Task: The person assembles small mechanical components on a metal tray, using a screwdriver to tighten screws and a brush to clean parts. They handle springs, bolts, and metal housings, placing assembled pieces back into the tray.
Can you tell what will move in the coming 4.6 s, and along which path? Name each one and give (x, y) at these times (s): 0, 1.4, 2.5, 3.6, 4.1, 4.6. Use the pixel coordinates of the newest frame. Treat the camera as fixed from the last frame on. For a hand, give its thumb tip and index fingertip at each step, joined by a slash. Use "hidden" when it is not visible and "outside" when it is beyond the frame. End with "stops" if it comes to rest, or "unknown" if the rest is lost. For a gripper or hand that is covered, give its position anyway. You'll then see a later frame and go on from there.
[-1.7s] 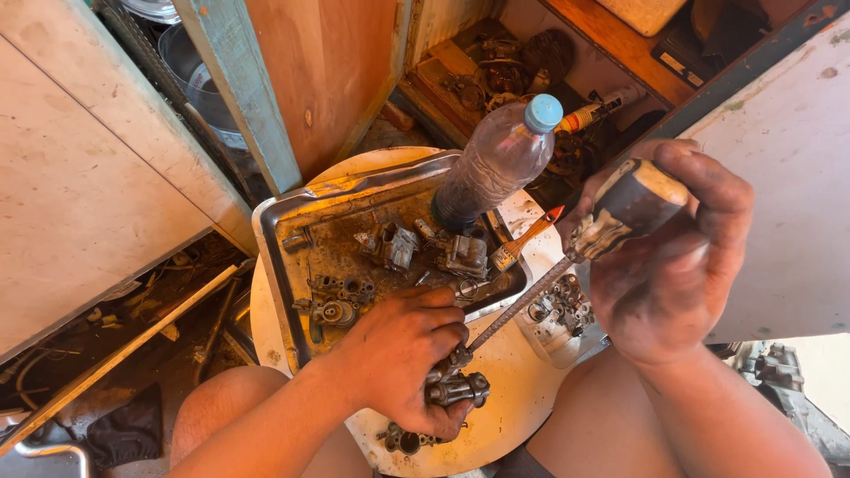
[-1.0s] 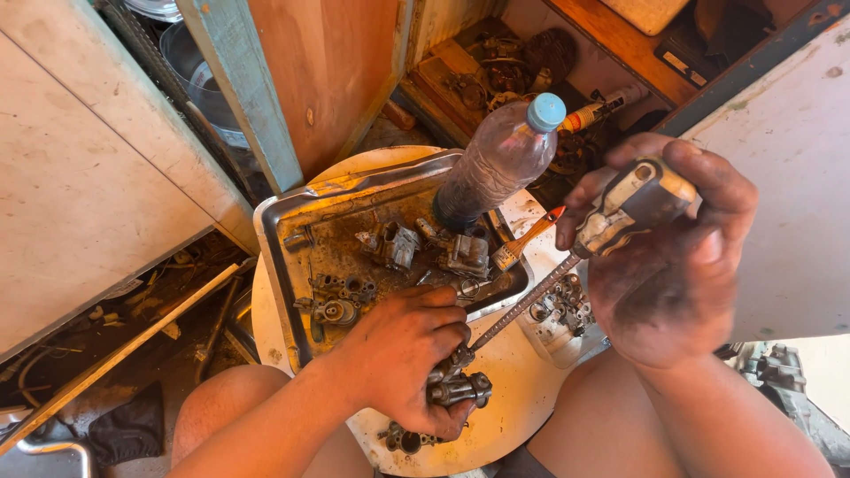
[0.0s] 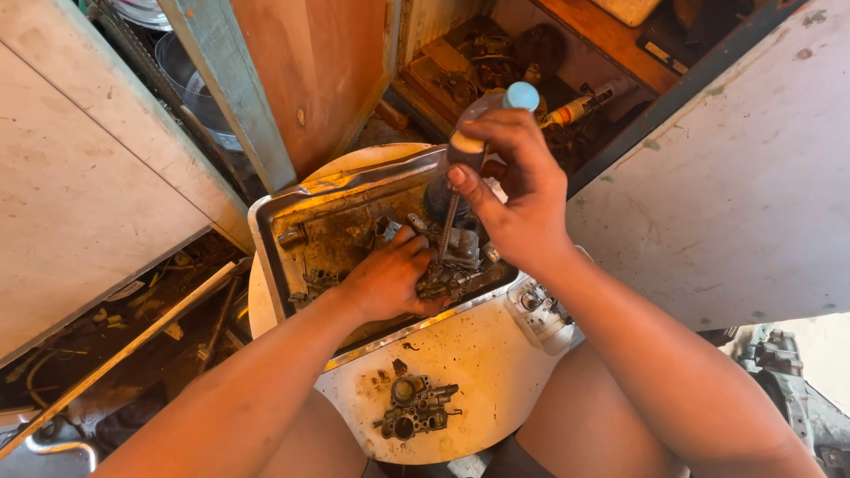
black and yellow screwdriver: (456, 193) (414, 239) (435, 260) (439, 252) (433, 263) (435, 261)
metal carburetor body: (436, 283) (401, 304) stops
left hand: (446, 305)/(433, 256) (407, 332)/(396, 298) (410, 334)/(407, 289) stops
right hand: (456, 165)/(465, 124) (412, 224)/(420, 194) (459, 252)/(424, 237) (436, 254)/(441, 219) (431, 234)/(488, 241) (450, 263)/(419, 225)

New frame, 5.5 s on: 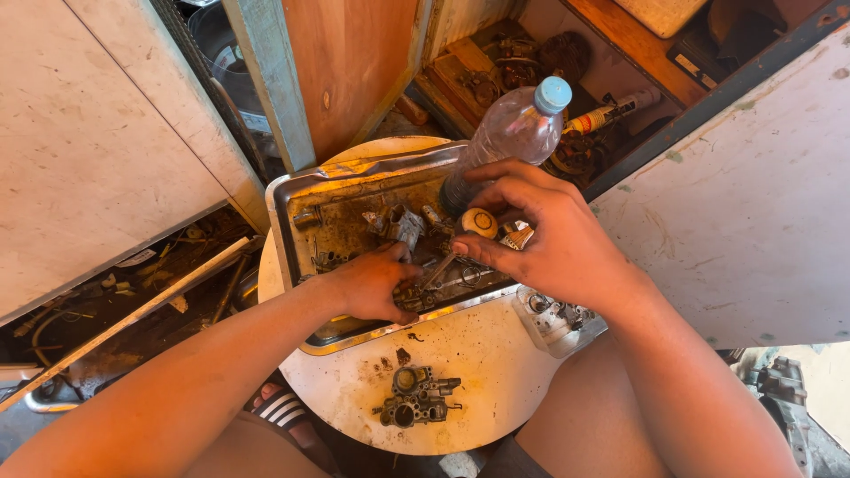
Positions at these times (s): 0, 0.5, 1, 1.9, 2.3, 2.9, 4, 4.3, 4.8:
black and yellow screwdriver: (464, 239) (469, 236) (460, 242) (467, 239) (471, 239) (581, 295) hidden hidden hidden
left hand: (416, 323)/(422, 276) (416, 323)/(422, 277) (416, 324)/(422, 277) (416, 324)/(422, 276) (416, 324)/(422, 276) (415, 325)/(404, 290) (413, 331)/(389, 299) stops
right hand: (458, 244)/(473, 221) (469, 245)/(453, 180) (470, 249)/(458, 231) (508, 243)/(467, 212) (460, 248)/(456, 208) (438, 297)/(432, 278) (425, 303)/(418, 294) stops

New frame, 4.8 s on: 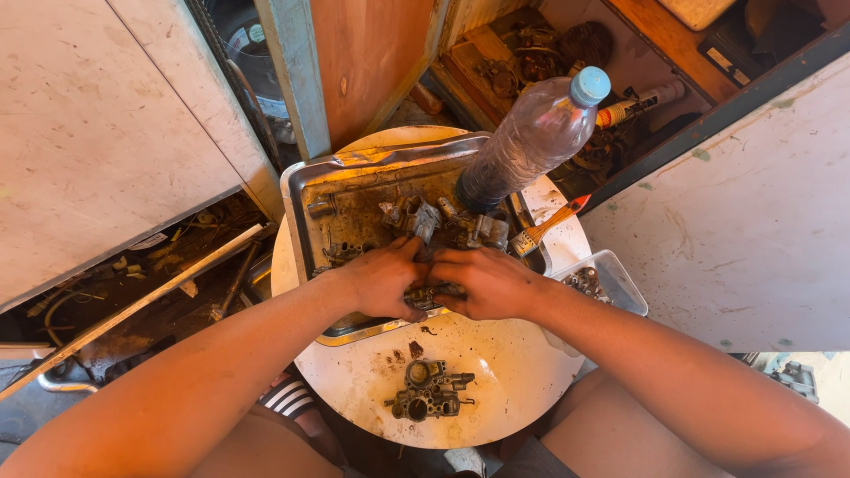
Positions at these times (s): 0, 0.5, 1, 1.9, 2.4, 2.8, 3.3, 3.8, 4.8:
left hand: (426, 321)/(409, 289) (425, 322)/(407, 290) (429, 325)/(411, 291) (425, 322)/(409, 290) (426, 323)/(409, 289) (426, 323)/(416, 281) (428, 315)/(434, 291) (430, 304)/(428, 294) (433, 301)/(434, 290)
right hand: (440, 298)/(429, 285) (438, 297)/(430, 291) (440, 297)/(432, 288) (440, 293)/(431, 290) (438, 294)/(434, 293) (447, 300)/(431, 288) (494, 279)/(480, 266) (498, 291)/(481, 276) (496, 290)/(483, 280)

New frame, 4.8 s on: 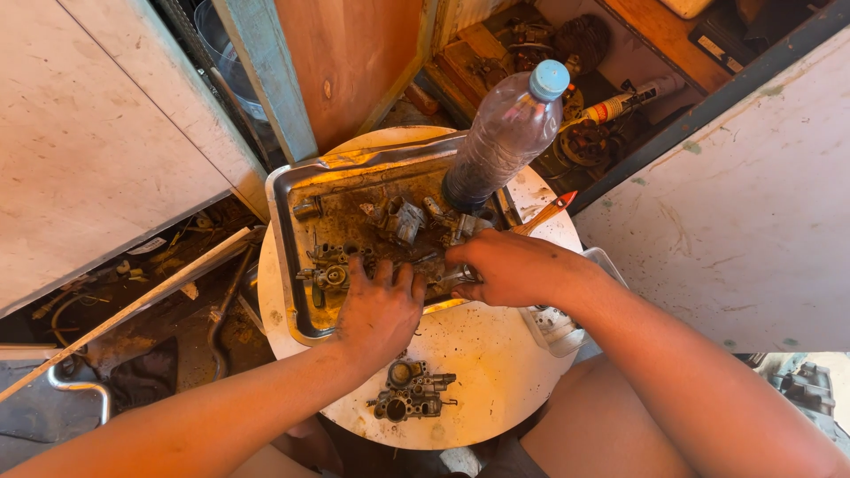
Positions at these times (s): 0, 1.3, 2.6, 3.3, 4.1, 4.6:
black and yellow screwdriver: hidden hidden hidden hidden (517, 289) (580, 285)
left hand: (405, 299)/(408, 289) (397, 302)/(394, 288) (405, 296)/(409, 288) (393, 297)/(396, 285) (376, 297)/(387, 290) (387, 302)/(397, 291)
right hand: (463, 288)/(452, 278) (459, 287)/(451, 278) (462, 287)/(454, 277) (436, 318)/(436, 291) (412, 315)/(416, 307) (437, 297)/(431, 279)

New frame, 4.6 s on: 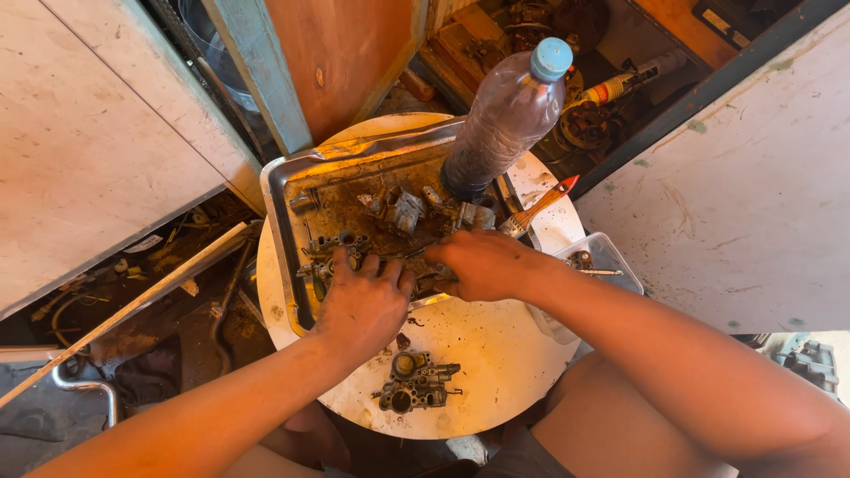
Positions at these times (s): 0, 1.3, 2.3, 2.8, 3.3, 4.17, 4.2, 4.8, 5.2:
black and yellow screwdriver: (587, 271) (609, 267) (607, 267) (608, 269) (523, 280) hidden hidden hidden (514, 271)
left hand: (390, 294)/(400, 282) (388, 289)/(400, 279) (391, 295)/(406, 282) (393, 298)/(395, 282) (384, 306)/(388, 262) (381, 307)/(388, 269) (381, 306)/(388, 268) (381, 301)/(387, 270) (391, 304)/(397, 273)
right hand: (441, 287)/(434, 269) (453, 277)/(442, 262) (449, 277)/(442, 263) (448, 279)/(442, 267) (401, 299)/(399, 280) (381, 291)/(382, 292) (379, 292)/(381, 293) (385, 294)/(386, 292) (420, 283)/(411, 271)

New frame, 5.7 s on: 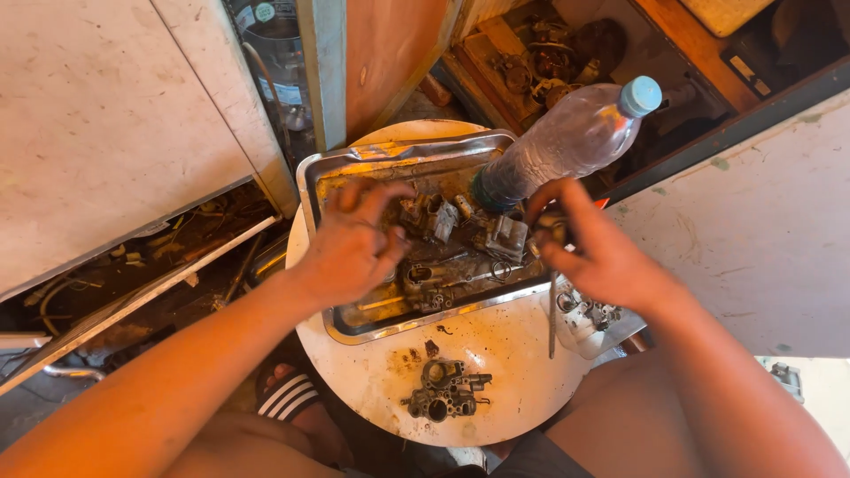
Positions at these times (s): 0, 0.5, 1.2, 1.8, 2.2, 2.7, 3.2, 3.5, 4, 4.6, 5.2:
black and yellow screwdriver: (552, 272) (535, 265) (540, 261) (539, 265) (533, 260) (521, 265) (489, 277) (430, 296) (430, 296) (430, 296) hidden
metal carburetor body: (425, 284) (431, 299) (436, 293) (444, 294) (459, 293) (447, 287) (438, 279) (460, 282) (560, 269) (619, 276) (627, 301)
left hand: (407, 231)/(386, 256) (437, 323)/(433, 279) (430, 310)/(424, 292) (441, 310)/(438, 282) (441, 287)/(436, 268) (422, 257)/(422, 267) (416, 258)/(418, 270) (437, 258)/(441, 271) (532, 272)/(516, 237) (568, 323)/(571, 266) (617, 288)/(605, 270)
right hand: (540, 246)/(530, 215) (541, 232)/(546, 221) (540, 234)/(548, 223) (536, 241)/(542, 229) (534, 228)/(542, 231) (525, 236)/(531, 238) (499, 276)/(521, 268) (498, 279)/(484, 240) (510, 308)/(529, 223) (578, 316)/(579, 224) (622, 333)/(558, 261)

